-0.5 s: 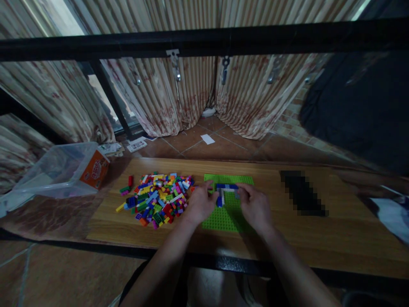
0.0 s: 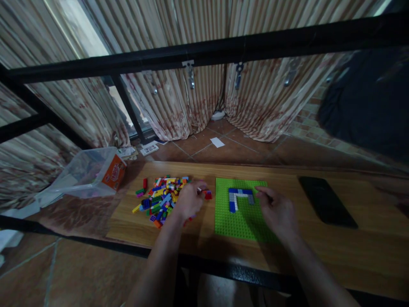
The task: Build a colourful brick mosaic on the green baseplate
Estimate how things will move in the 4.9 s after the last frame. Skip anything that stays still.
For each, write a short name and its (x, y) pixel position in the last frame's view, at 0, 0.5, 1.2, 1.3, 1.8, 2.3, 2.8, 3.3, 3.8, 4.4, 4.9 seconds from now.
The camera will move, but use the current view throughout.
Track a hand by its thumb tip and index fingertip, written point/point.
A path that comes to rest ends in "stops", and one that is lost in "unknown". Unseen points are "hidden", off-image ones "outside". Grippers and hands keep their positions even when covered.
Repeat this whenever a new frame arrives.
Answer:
red brick: (208, 194) (209, 195) (223, 195) (227, 198) (221, 199) (217, 207) (251, 195) (247, 207) (244, 205) (239, 199) (239, 199)
left hand: (201, 194)/(209, 187) (204, 200)/(209, 196) (229, 199)/(228, 193) (228, 194)/(229, 194) (224, 191)/(226, 196) (207, 198)/(213, 196) (207, 200)/(208, 196) (218, 195)/(219, 194) (223, 199)/(224, 197) (229, 203)/(233, 196) (230, 204)/(234, 197)
right hand: (261, 194)/(254, 190) (252, 196)/(246, 193) (225, 202)/(220, 191) (225, 202)/(220, 192) (223, 202)/(219, 196) (218, 209)/(213, 206) (250, 197)/(245, 192) (247, 211)/(238, 200) (245, 208)/(239, 202) (243, 201)/(234, 190) (246, 198)/(238, 194)

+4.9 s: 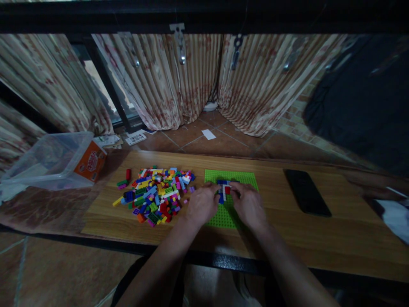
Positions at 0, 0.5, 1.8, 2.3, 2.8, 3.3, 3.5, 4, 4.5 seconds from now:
small orange brick: hidden (194, 197) (194, 197) (194, 197) (194, 197) (197, 195) (215, 185) (195, 201) (192, 199)
left hand: (219, 196)/(223, 190) (224, 202)/(227, 190) (222, 200)/(225, 190) (171, 162)/(175, 170) (140, 159)/(148, 171) (171, 164)/(174, 173) (194, 175)/(195, 181) (172, 172)/(178, 174) (167, 196)/(174, 189)
right hand: (234, 190)/(227, 186) (235, 190)/(228, 183) (240, 186)/(236, 182) (232, 186)/(229, 183) (200, 203)/(194, 199) (200, 199)/(193, 195) (216, 189)/(211, 184) (197, 204)/(192, 200) (194, 202)/(191, 199)

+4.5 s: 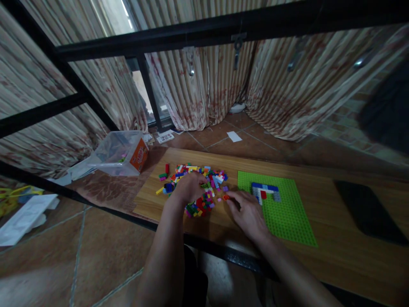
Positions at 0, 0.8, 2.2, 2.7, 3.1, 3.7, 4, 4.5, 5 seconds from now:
lime green brick: hidden (248, 195) (269, 192) hidden hidden hidden hidden hidden hidden
left hand: (202, 190)/(208, 185) (253, 191)/(250, 189) (255, 196)/(258, 190) (271, 208)/(268, 190) (270, 208)/(267, 191) (270, 207)/(267, 191) (270, 207)/(266, 192) (270, 207)/(266, 192) (272, 206)/(268, 188)
right hand: (229, 200)/(225, 197) (250, 198)/(243, 190) (272, 193)/(269, 189) (276, 190)/(272, 190) (277, 190)/(272, 191) (275, 191)/(271, 191) (276, 192)/(273, 192) (275, 193)/(271, 192) (278, 190)/(274, 191)

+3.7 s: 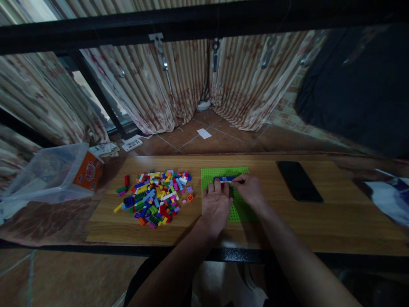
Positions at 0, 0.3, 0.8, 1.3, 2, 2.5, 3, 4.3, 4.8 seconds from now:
red brick: (164, 209) (164, 209) (164, 209) (164, 209) (164, 209) (164, 209) (196, 188) (231, 192) (230, 193)
left hand: (230, 198)/(227, 184) (230, 199)/(226, 184) (230, 198)/(226, 185) (230, 198)/(226, 181) (207, 178)/(213, 185) (241, 233)/(235, 195) unknown
right hand: (234, 182)/(231, 183) (234, 183)/(232, 183) (234, 183)/(231, 184) (235, 181)/(233, 182) (194, 200)/(191, 200) (160, 217)/(159, 205) (195, 194)/(193, 186) (233, 195)/(229, 194) (232, 194)/(226, 196)

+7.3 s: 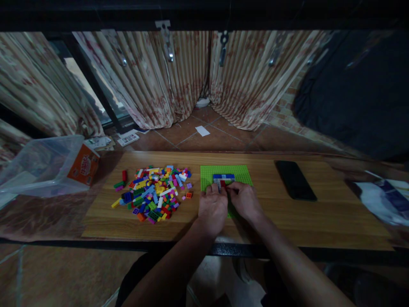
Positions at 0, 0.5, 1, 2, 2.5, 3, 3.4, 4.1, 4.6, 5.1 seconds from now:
thin white brick: hidden hidden hidden (158, 205) (162, 204) (167, 195) (235, 177) (242, 185) (239, 191) (221, 197)
left hand: (219, 197)/(221, 192) (212, 196)/(220, 185) (163, 164)/(167, 165) (87, 170)/(94, 177) (91, 168)/(98, 174) (102, 165)/(108, 171) (185, 171)/(187, 180) (214, 189)/(216, 186) (215, 191)/(216, 185) (206, 188)/(213, 180)
right hand: (229, 189)/(224, 192) (244, 179)/(240, 180) (220, 190)/(215, 191) (163, 209)/(157, 203) (161, 207)/(161, 207) (166, 198)/(166, 199) (238, 180)/(236, 180) (245, 187)/(243, 185) (242, 192)/(240, 190) (225, 199)/(222, 200)

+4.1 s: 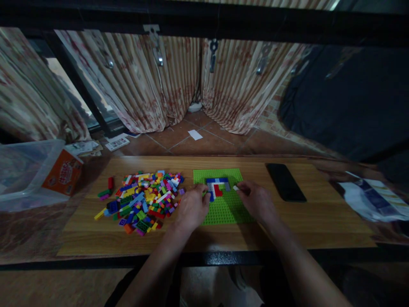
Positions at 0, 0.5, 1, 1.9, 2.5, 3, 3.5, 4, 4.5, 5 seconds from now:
thin white brick: (236, 188) (233, 194) (215, 202) (183, 203) (179, 201) (179, 201) hidden hidden hidden hidden
dark green brick: hidden hidden hidden hidden (143, 229) (150, 223) (165, 207) (184, 199) (232, 187) (232, 188)
left hand: (208, 194)/(210, 191) (209, 196)/(210, 189) (200, 192)/(206, 185) (147, 174)/(149, 170) (13, 196)/(11, 191) (47, 188)/(45, 184) (108, 173)/(110, 170) (176, 182)/(182, 181) (194, 188)/(199, 187) (207, 194)/(211, 187)
right hand: (239, 190)/(237, 189) (236, 195)/(234, 194) (219, 203)/(216, 205) (181, 205)/(180, 205) (145, 236)/(137, 227) (149, 229)/(145, 228) (164, 210)/(160, 208) (182, 201)/(180, 200) (236, 189)/(231, 185) (235, 194)/(232, 192)

